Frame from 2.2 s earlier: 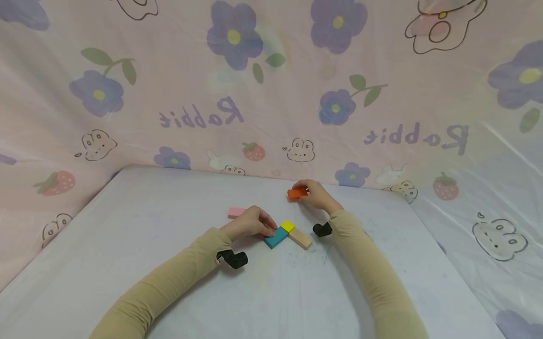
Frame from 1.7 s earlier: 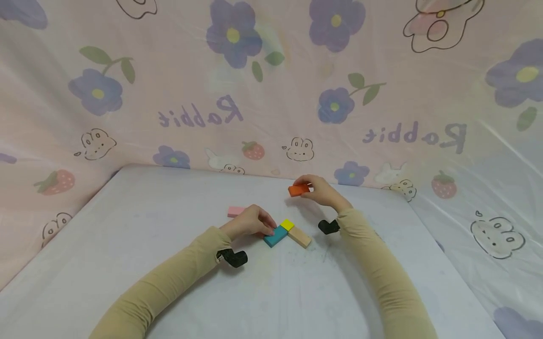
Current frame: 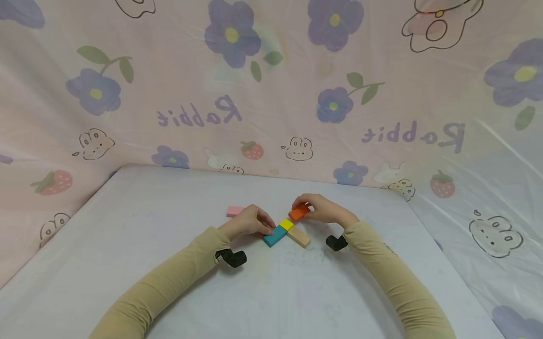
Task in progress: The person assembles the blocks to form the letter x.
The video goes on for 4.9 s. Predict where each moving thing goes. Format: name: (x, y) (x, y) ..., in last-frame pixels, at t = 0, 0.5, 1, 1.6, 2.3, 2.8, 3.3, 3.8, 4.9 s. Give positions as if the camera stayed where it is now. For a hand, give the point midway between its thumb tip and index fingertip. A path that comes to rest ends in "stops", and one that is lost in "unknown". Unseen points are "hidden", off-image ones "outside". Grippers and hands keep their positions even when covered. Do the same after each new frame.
left hand: (276, 232) (276, 231) (276, 232) (277, 231) (277, 231) (277, 231) (276, 230) (275, 231) (270, 219)

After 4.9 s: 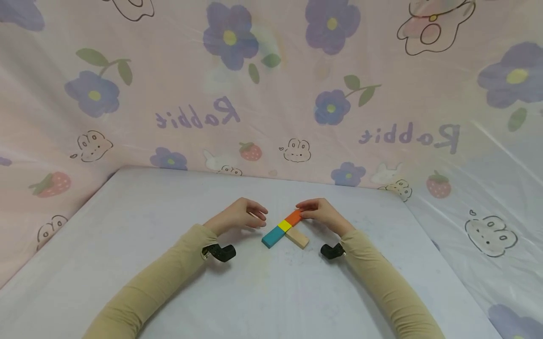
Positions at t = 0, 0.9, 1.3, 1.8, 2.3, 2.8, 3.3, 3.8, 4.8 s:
pink block: (235, 213) (235, 213) (235, 213) (235, 213) (236, 214) (236, 215) (236, 214) (239, 212) (260, 212)
left hand: (268, 220) (242, 201) (239, 207) (240, 214) (239, 215) (239, 215) (239, 215) (243, 212) (264, 212)

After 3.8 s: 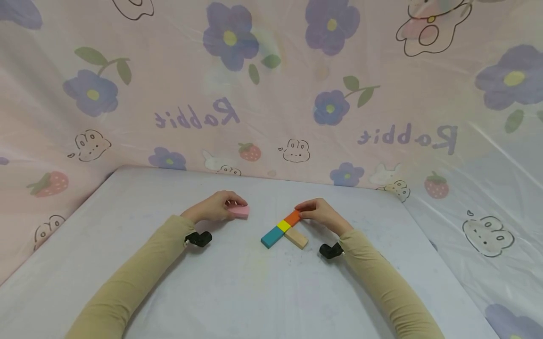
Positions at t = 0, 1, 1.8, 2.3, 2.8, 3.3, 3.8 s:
pink block: (238, 212) (260, 212) (269, 217) stops
left hand: (242, 212) (264, 212) (272, 217) (273, 219) (273, 217) stops

